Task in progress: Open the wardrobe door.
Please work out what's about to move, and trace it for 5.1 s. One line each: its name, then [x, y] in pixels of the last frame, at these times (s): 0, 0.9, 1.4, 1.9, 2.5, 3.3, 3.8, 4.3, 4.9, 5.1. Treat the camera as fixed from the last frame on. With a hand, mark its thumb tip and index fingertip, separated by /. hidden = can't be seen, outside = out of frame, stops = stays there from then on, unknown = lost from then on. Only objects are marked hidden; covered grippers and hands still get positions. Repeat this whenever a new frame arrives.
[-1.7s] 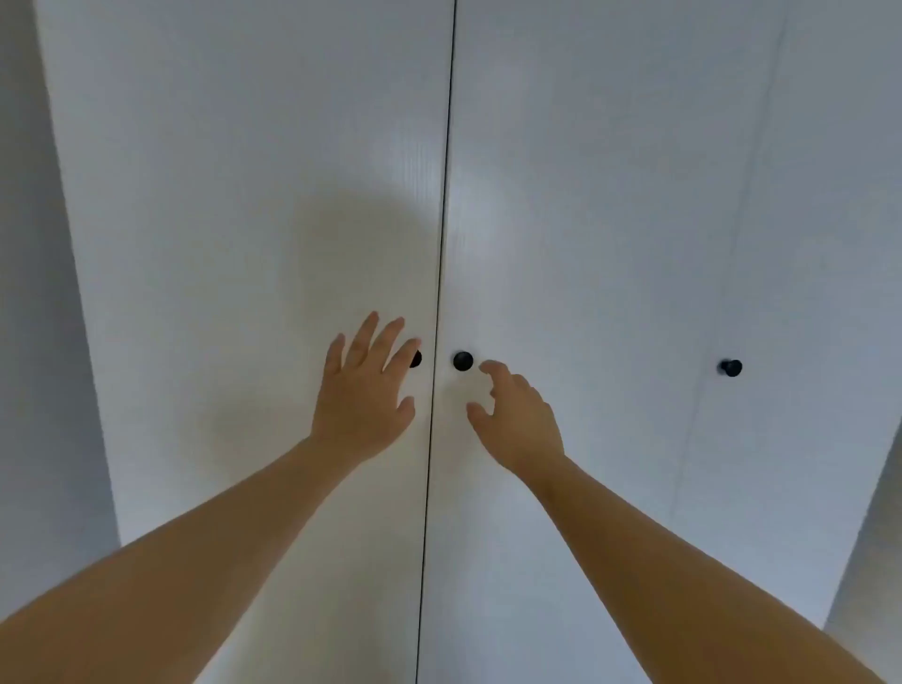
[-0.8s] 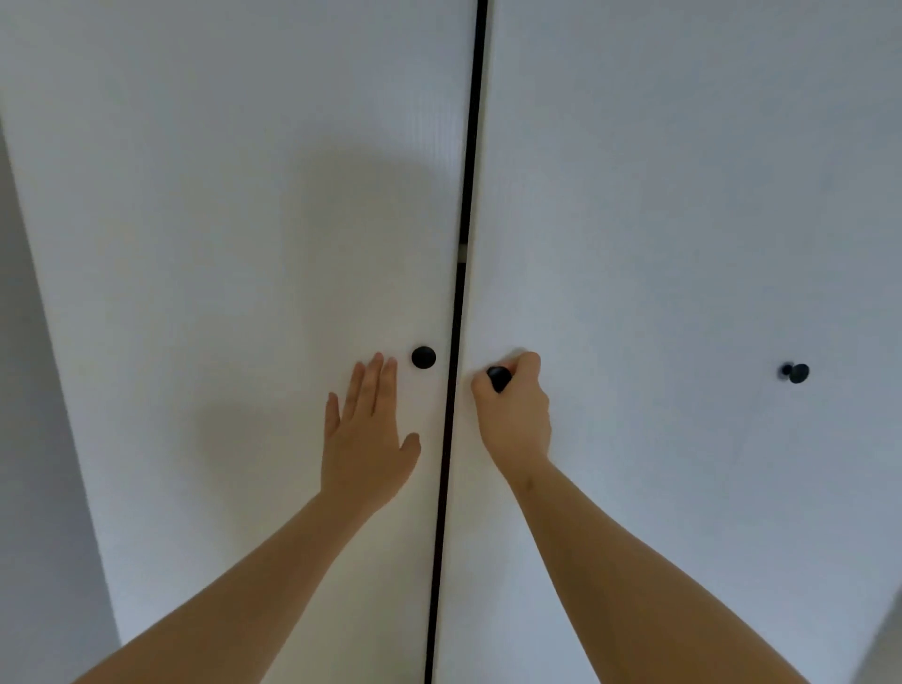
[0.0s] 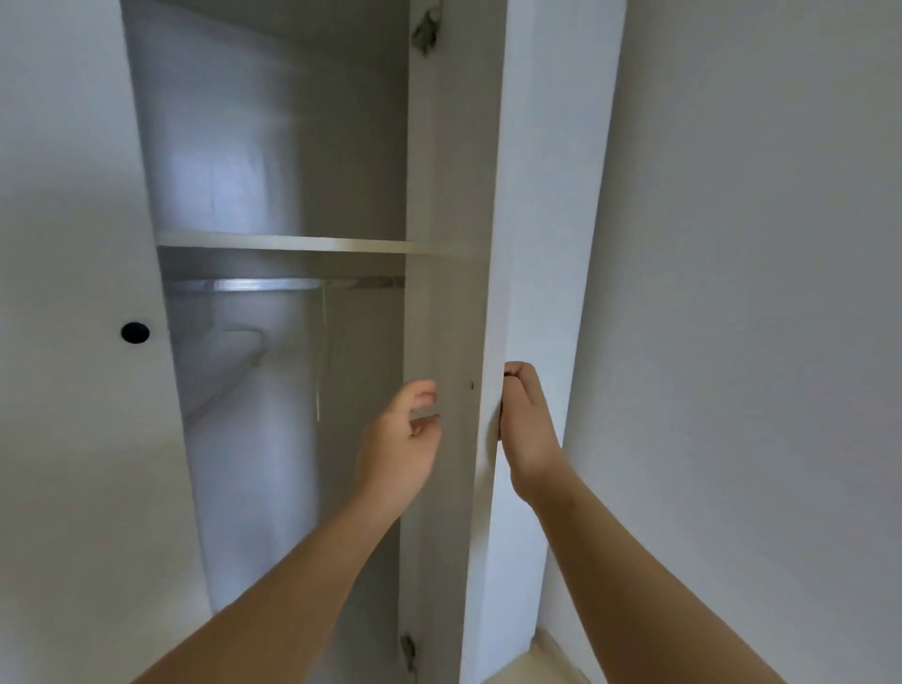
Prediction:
white wardrobe door with black knob: [462, 346] [509, 335] stops
white wardrobe door with black knob: [82, 353] [82, 353] [82, 353] outside outside outside hidden hidden hidden hidden
left hand: [430, 414]/[436, 381] [501, 443]/[504, 415] [229, 425]/[226, 404] [134, 348]/[132, 307] [93, 363]/[101, 350] unknown
right hand: [500, 381]/[483, 381] [558, 419]/[552, 409] [288, 406]/[277, 395] [213, 395]/[201, 387] [170, 418]/[150, 412] outside outside outside unknown

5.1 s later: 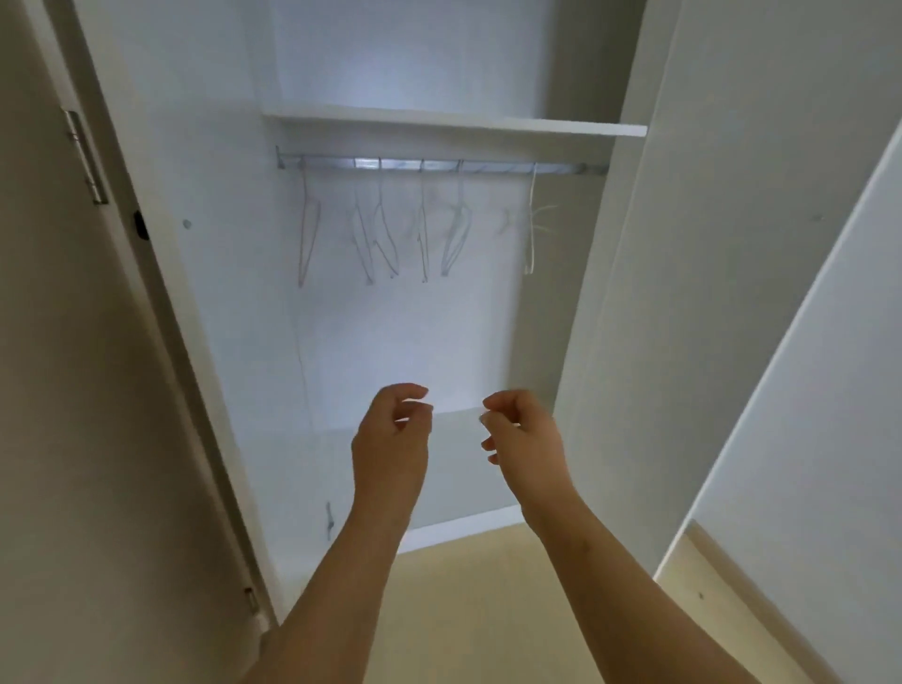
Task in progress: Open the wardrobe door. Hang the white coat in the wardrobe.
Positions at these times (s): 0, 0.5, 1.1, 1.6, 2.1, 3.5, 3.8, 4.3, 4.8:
left hand: [419, 398]/[428, 388] [897, 621]/outside unknown
right hand: [489, 411]/[481, 401] outside unknown

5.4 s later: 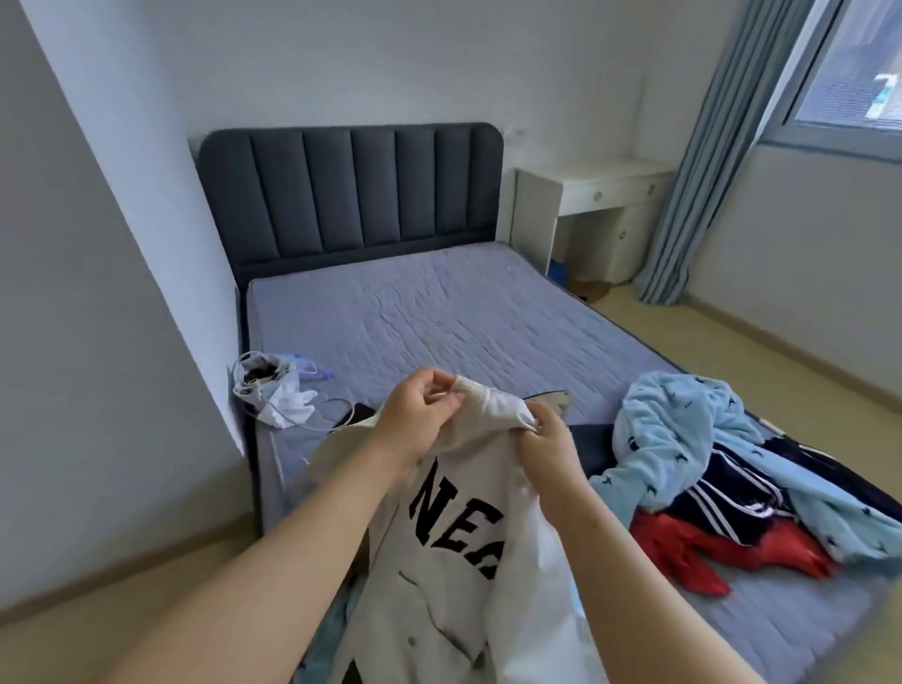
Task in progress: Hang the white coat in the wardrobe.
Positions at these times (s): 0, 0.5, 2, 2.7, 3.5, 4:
white coat with black lettering: [465, 543] [475, 559] [194, 551] outside hidden hidden
left hand: [460, 391]/[461, 388] [472, 467]/[491, 418] [24, 459]/[18, 445] outside unknown
right hand: [517, 427]/[501, 410] [568, 457]/[541, 426] [249, 434]/[216, 415] outside unknown

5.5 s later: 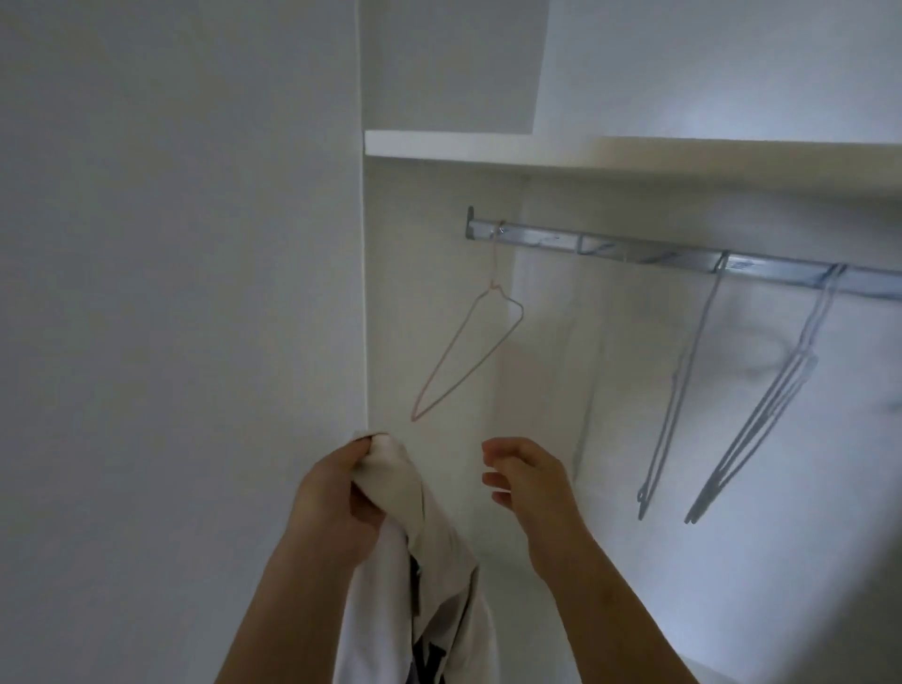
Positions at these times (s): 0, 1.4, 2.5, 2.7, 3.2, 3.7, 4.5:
white coat with black lettering: [416, 578] [398, 564] outside outside outside outside outside
pink wire hanger: [476, 336] [484, 349] outside outside outside outside outside
left hand: [368, 444]/[389, 440] [350, 430]/[370, 431] [428, 586]/[428, 605] [454, 549]/[454, 579] [480, 516]/[483, 522] [586, 586]/[601, 589] [618, 659]/[600, 644]
right hand: [493, 459]/[476, 451] [462, 366]/[472, 391] outside outside outside outside outside

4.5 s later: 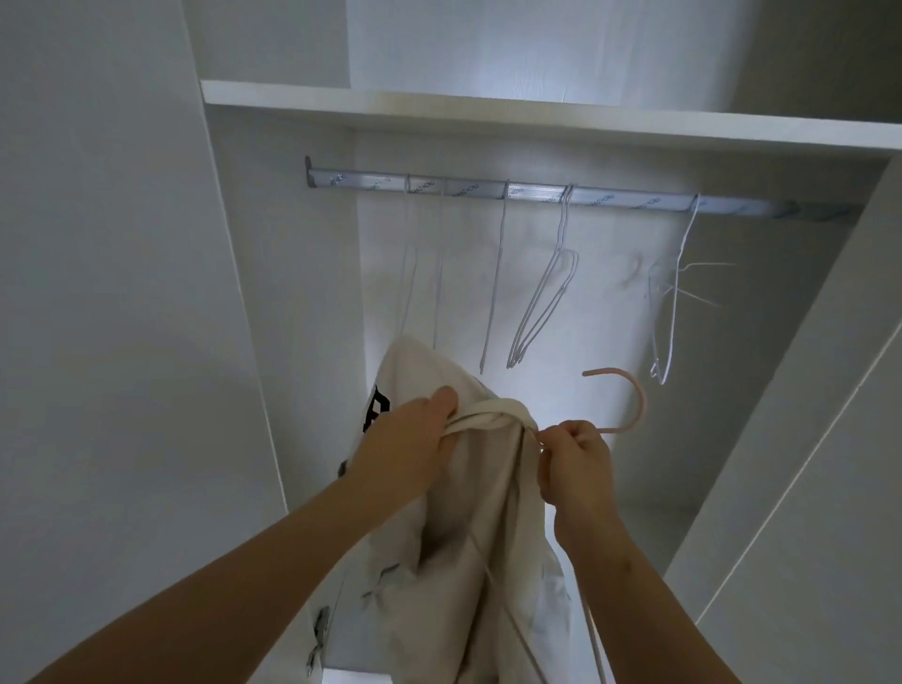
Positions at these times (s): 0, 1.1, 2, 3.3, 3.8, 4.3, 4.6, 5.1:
white coat with black lettering: [458, 522] [441, 545] [330, 520] [384, 509] [437, 531] [455, 526] stops
pink wire hanger: [533, 487] [562, 447] [446, 344] [420, 372] [456, 415] [480, 387] [476, 391] [490, 387]
left hand: [460, 412]/[450, 410] [504, 394]/[476, 400] [387, 318]/[360, 324] [354, 331]/[306, 333] [411, 383]/[380, 383] [427, 391]/[423, 375] [430, 392]/[420, 377] [435, 391]/[420, 358]
right hand: [543, 440]/[548, 442] [595, 404]/[608, 389] [437, 468]/[436, 438] [558, 441]/[559, 466] [623, 421]/[612, 442] [550, 364]/[544, 364] [520, 380]/[550, 418] [548, 365]/[578, 413]

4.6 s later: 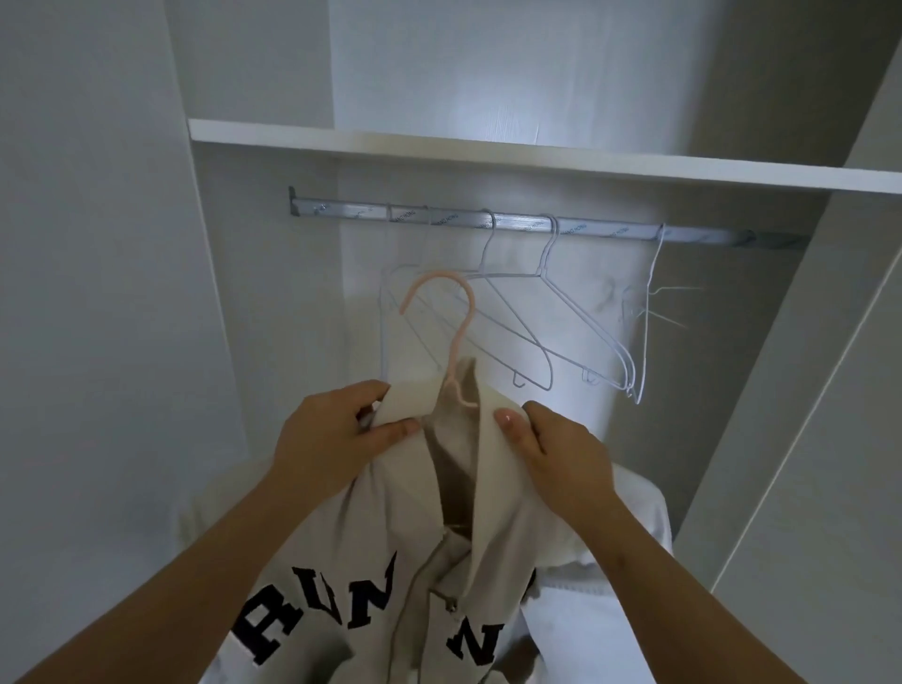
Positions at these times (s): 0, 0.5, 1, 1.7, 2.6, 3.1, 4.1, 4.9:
white coat with black lettering: [430, 557] [433, 557] [452, 561] [444, 539] [329, 358] [316, 356] [336, 367] hidden
pink wire hanger: [454, 416] [467, 412] [473, 414] [471, 411] [336, 231] [312, 224] [322, 223] hidden
left hand: [410, 418]/[400, 403] [414, 417]/[400, 384] [438, 402]/[418, 412] [412, 387]/[400, 381] [279, 275]/[292, 267] [283, 269]/[288, 265] [324, 281]/[335, 274] outside
right hand: [497, 404]/[526, 441] [523, 390]/[553, 435] [526, 389]/[553, 438] [488, 410]/[494, 454] [340, 267]/[331, 270] [311, 275]/[305, 268] [369, 290]/[367, 280] outside

